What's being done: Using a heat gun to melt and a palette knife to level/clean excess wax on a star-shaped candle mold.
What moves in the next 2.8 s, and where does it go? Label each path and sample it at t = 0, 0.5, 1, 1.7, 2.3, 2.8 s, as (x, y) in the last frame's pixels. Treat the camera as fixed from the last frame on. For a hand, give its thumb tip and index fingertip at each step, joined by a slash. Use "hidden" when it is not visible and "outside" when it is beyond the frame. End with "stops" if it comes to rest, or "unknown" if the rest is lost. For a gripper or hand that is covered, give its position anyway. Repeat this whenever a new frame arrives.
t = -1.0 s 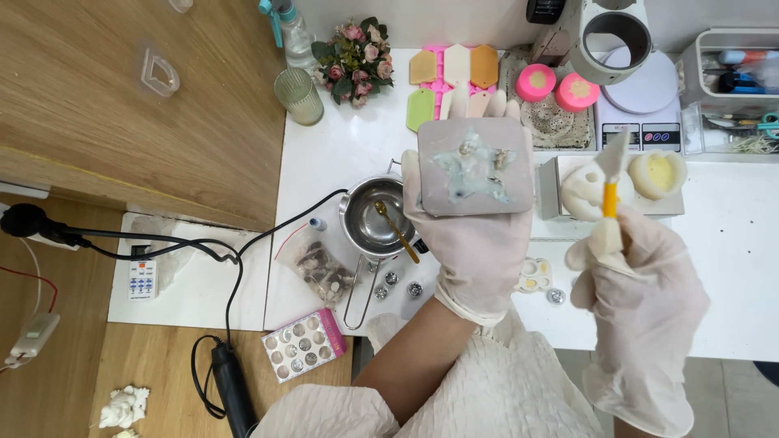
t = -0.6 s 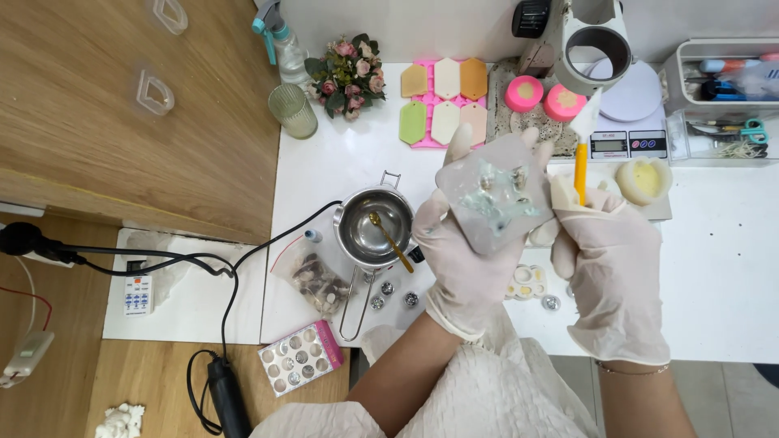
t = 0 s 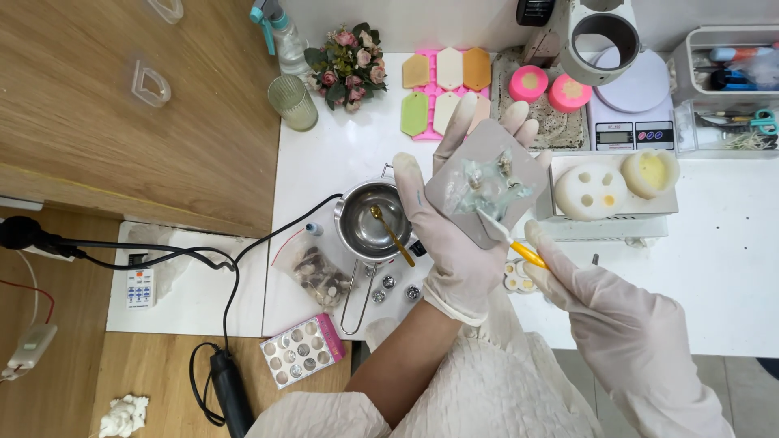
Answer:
grey star-shaped candle mold: (487, 184) (488, 186) (486, 187) (489, 189) (492, 189) (505, 200)
yellow-handled palette knife: (517, 247) (524, 247) (521, 244) (531, 239) (542, 244) (605, 250)
left hand: (392, 162)/(468, 97) (400, 158)/(479, 101) (404, 159)/(475, 105) (412, 152)/(488, 108) (418, 150)/(498, 111) (452, 158)/(530, 130)
right hand: (547, 287)/(546, 250) (555, 291)/(548, 261) (548, 284)/(550, 250) (566, 274)/(557, 252) (571, 272)/(564, 249) (624, 278)/(621, 278)

